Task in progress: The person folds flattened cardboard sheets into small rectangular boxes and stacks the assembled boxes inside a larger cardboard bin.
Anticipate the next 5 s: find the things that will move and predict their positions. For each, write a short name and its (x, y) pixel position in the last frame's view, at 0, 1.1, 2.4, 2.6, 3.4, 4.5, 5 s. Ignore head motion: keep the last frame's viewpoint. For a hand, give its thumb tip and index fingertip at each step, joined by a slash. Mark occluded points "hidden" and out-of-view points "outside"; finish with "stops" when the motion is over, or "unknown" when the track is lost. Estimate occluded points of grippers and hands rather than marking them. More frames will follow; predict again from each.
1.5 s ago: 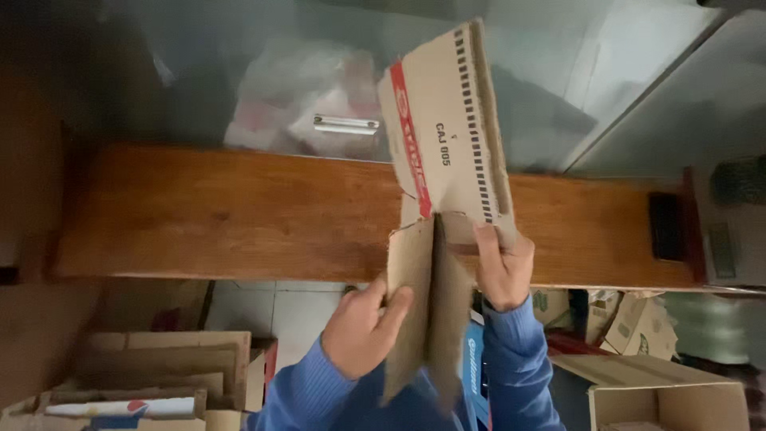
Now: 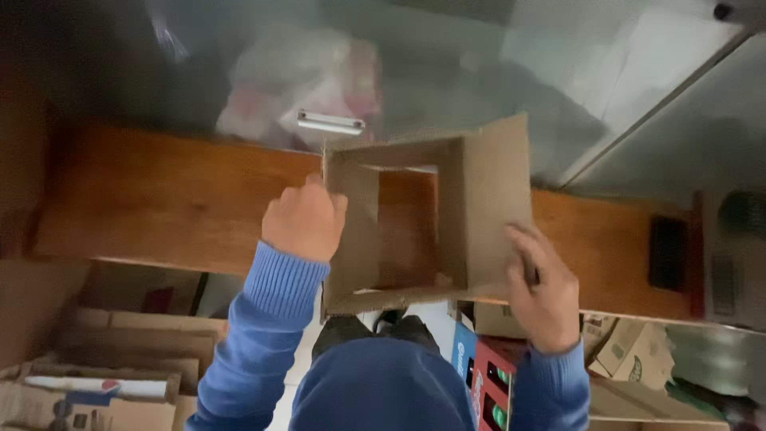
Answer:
small cardboard box with red print: (413, 225) (416, 231) (411, 240) (410, 243) stops
left hand: (328, 193)/(318, 195) (355, 203)/(337, 175) (392, 222)/(371, 165) (401, 238)/(387, 176) (425, 230)/(417, 210) (423, 247)/(400, 231) (413, 210)/(384, 214)
right hand: (511, 251)/(507, 222) (435, 281)/(487, 225) (427, 241)/(450, 187) (423, 245)/(441, 191) (443, 236)/(455, 195) (404, 261)/(396, 254) (409, 284)/(426, 289)

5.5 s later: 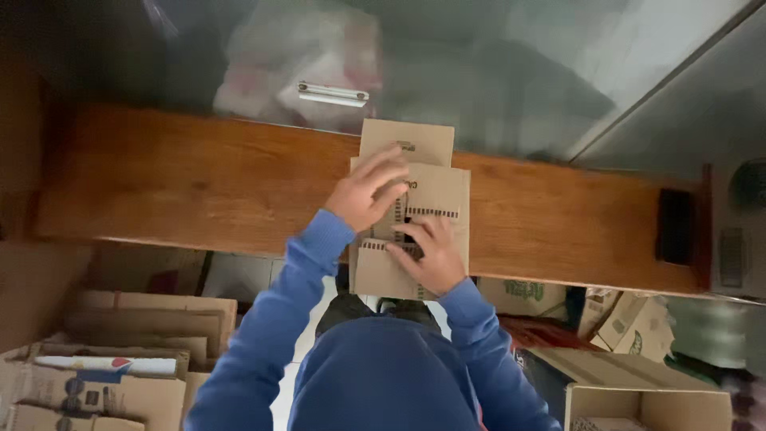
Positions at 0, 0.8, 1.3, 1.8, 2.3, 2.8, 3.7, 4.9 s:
small cardboard box with red print: (409, 223) (416, 239) (469, 185) (436, 188) (430, 189) (411, 215) (403, 212) (415, 219)
left hand: (404, 189)/(404, 169) (379, 194)/(361, 170) (372, 199)/(360, 134) (373, 181)/(343, 146) (367, 197)/(334, 159) (360, 160)/(365, 142) (410, 188)/(401, 163) (391, 180)/(394, 171)
right hand: (394, 244)/(399, 229) (482, 196)/(478, 188) (514, 258)/(533, 199) (398, 272)/(410, 236) (430, 237)/(431, 229) (458, 214)/(452, 192) (384, 218)/(437, 158) (486, 208)/(489, 199)

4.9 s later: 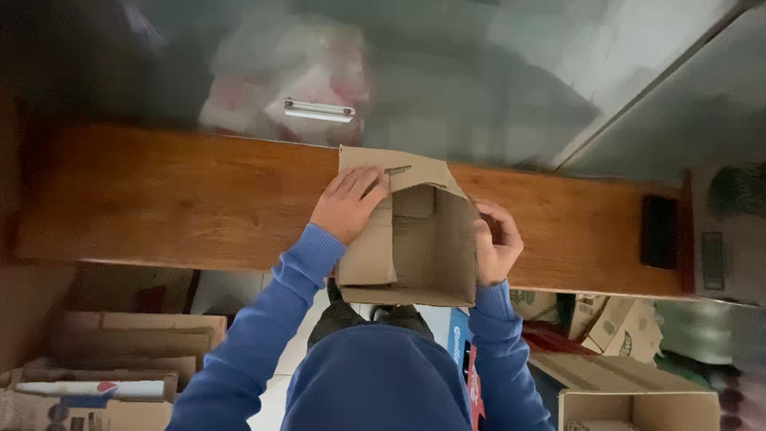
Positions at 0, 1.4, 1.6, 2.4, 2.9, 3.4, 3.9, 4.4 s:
small cardboard box with red print: (406, 230) (410, 228) (406, 226) (388, 222) (384, 226) (393, 219) (400, 212) (388, 216)
left hand: (380, 192)/(384, 183) (407, 282)/(405, 197) (408, 289)/(410, 204) (392, 258)/(384, 182) (359, 245)/(367, 184) (382, 245)/(369, 180) (331, 197)/(331, 173) (341, 204)/(321, 193)
right hand: (475, 218)/(478, 209) (496, 222)/(491, 221) (498, 222)/(492, 216) (398, 280)/(420, 290) (405, 262)/(433, 274) (412, 250)/(438, 210) (461, 217)/(458, 194) (443, 214)/(458, 208)

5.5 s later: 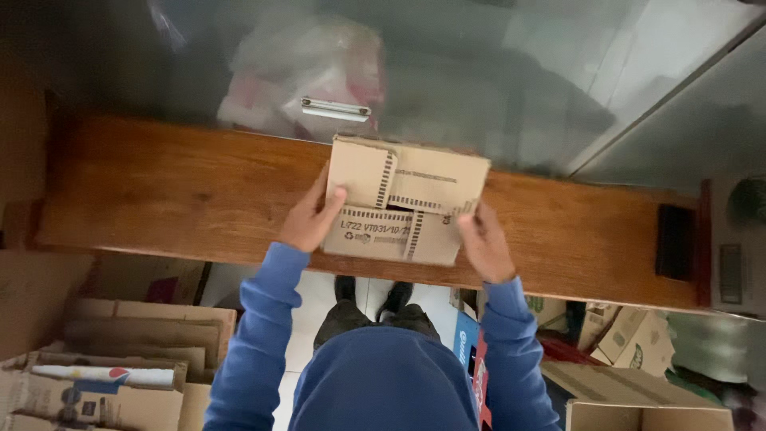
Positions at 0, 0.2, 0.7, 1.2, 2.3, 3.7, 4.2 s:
small cardboard box with red print: (405, 201) (406, 200) (403, 194) (469, 237) outside outside outside
left hand: (343, 182)/(328, 170) (283, 174)/(319, 168) (339, 213)/(327, 169) (401, 205)/(389, 178) outside/(686, 416) outside outside
right hand: (452, 208)/(463, 190) (525, 205)/(489, 189) (463, 240)/(473, 197) (494, 281)/(529, 245) outside outside outside

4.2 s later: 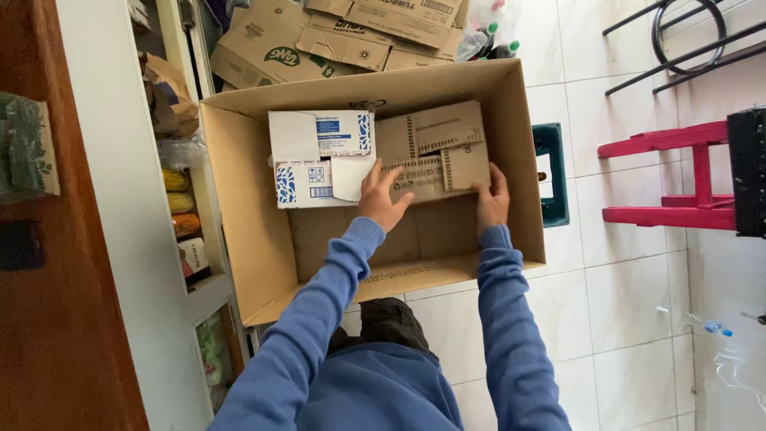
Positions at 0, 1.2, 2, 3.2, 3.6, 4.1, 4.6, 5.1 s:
small cardboard box with red print: (432, 152) (334, 234) hidden hidden hidden hidden hidden hidden
left hand: (411, 192)/(401, 166) (205, 307)/(200, 277) outside outside outside outside outside outside
right hand: (476, 179)/(491, 161) (234, 259)/(242, 283) outside outside outside outside outside outside

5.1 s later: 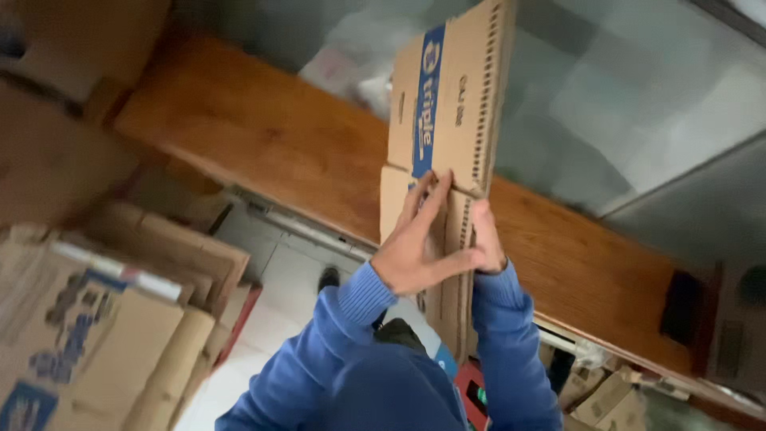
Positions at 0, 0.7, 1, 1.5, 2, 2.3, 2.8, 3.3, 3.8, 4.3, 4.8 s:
small cardboard box with blue print: (443, 168) (468, 173) (460, 171) (489, 176) (493, 178) (492, 188) (481, 191) (486, 175) (478, 188) (461, 191) (459, 182)
left hand: (479, 261)/(445, 172) (393, 199)/(396, 217) (359, 121)/(354, 149) (423, 112)/(413, 118) (422, 139)/(420, 126) (432, 141)/(423, 148) (427, 137)/(423, 116) (437, 146)/(429, 107) (476, 167)/(450, 120) (448, 191)/(469, 153) (454, 144)/(449, 146)
right hand: (472, 195)/(433, 175) (521, 232)/(514, 221) (566, 265)/(564, 242) (535, 260)/(567, 206) (483, 231)/(527, 194) (464, 220)/(510, 184) (460, 207)/(482, 180) (429, 316)/(435, 247) (472, 235)/(478, 211) (446, 220)/(480, 180) (451, 248)/(475, 198)

